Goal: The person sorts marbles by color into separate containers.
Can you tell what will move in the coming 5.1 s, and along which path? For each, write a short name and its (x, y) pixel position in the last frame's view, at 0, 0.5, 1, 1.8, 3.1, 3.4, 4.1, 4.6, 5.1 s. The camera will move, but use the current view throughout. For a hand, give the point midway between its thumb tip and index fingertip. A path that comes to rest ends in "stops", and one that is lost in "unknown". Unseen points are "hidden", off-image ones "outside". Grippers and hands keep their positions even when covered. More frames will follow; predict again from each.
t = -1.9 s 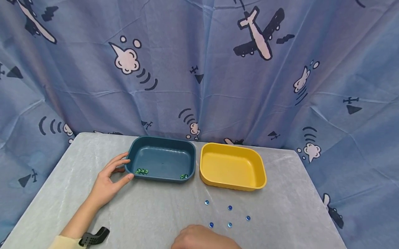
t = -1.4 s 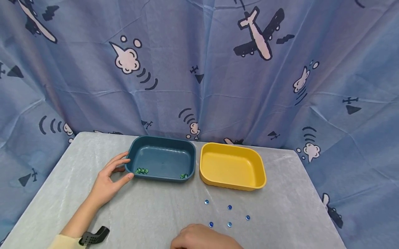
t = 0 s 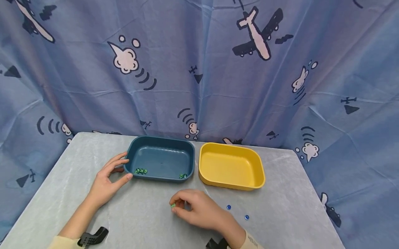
green glass marble: (173, 206) (177, 189) (178, 174) (178, 164) (168, 176) (168, 176) (168, 176) (168, 176) hidden
left hand: (137, 168) (137, 168) (137, 168) (137, 168) (138, 168) (135, 165) (168, 176) (228, 206) (220, 202)
right hand: (178, 208) (181, 191) (182, 177) (182, 165) (196, 170) (212, 169) (258, 170) (261, 172) (258, 175)

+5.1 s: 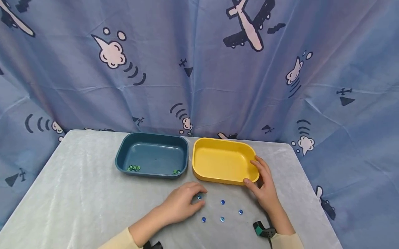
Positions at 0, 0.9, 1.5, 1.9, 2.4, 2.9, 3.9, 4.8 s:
blue glass marble: (199, 197) (199, 197) (199, 196) (202, 196) (202, 195) (208, 186) (209, 161) (217, 170)
left hand: (213, 197) (209, 198) (210, 198) (212, 197) (213, 196) (218, 186) (219, 161) (221, 159)

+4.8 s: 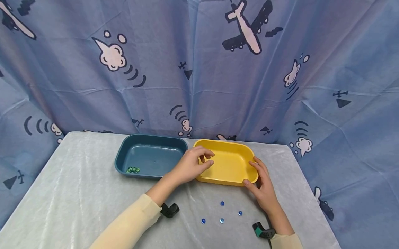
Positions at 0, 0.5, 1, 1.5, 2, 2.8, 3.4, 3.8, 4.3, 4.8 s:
blue glass marble: (220, 171) (226, 176) (226, 176) (226, 176) (226, 176) (226, 176) (226, 176) (226, 176) hidden hidden
blue glass marble: (222, 203) (222, 203) (222, 203) (222, 203) (222, 203) (222, 203) (222, 203) (224, 203) (227, 200) (228, 191)
left hand: (220, 160) (222, 164) (228, 184) (235, 203) (234, 202) (231, 204) (231, 204) (232, 204) (236, 200) (236, 192)

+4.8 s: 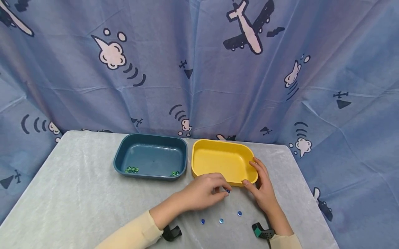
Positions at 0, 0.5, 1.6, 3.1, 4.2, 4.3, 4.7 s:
blue glass marble: (228, 191) (224, 173) (213, 175) (213, 175) hidden hidden hidden
left hand: (236, 192) (232, 174) (224, 158) (217, 171) (218, 211) (217, 215) (214, 220)

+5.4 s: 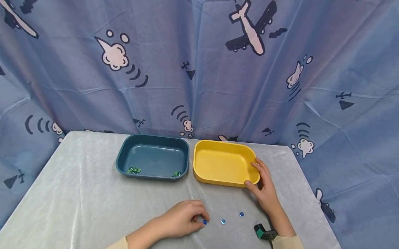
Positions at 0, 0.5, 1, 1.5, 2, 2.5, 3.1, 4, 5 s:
blue glass marble: (204, 222) (205, 222) (205, 222) (207, 220) (211, 213) (216, 201) (216, 186) (219, 164) (219, 163)

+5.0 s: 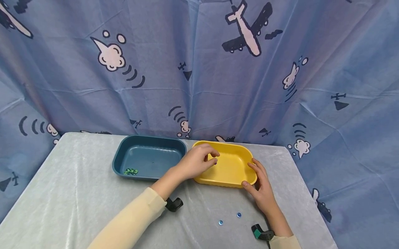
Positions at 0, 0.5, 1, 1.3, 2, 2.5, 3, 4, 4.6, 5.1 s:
blue glass marble: (216, 163) (230, 180) (230, 180) hidden hidden hidden hidden hidden hidden hidden
light blue glass marble: (220, 222) (220, 222) (220, 222) (220, 222) (220, 222) (220, 222) (220, 222) (223, 220) (227, 215) (228, 201)
left hand: (224, 158) (223, 159) (226, 168) (231, 180) (239, 225) (233, 226) (230, 224) (232, 223) (235, 217) (237, 203)

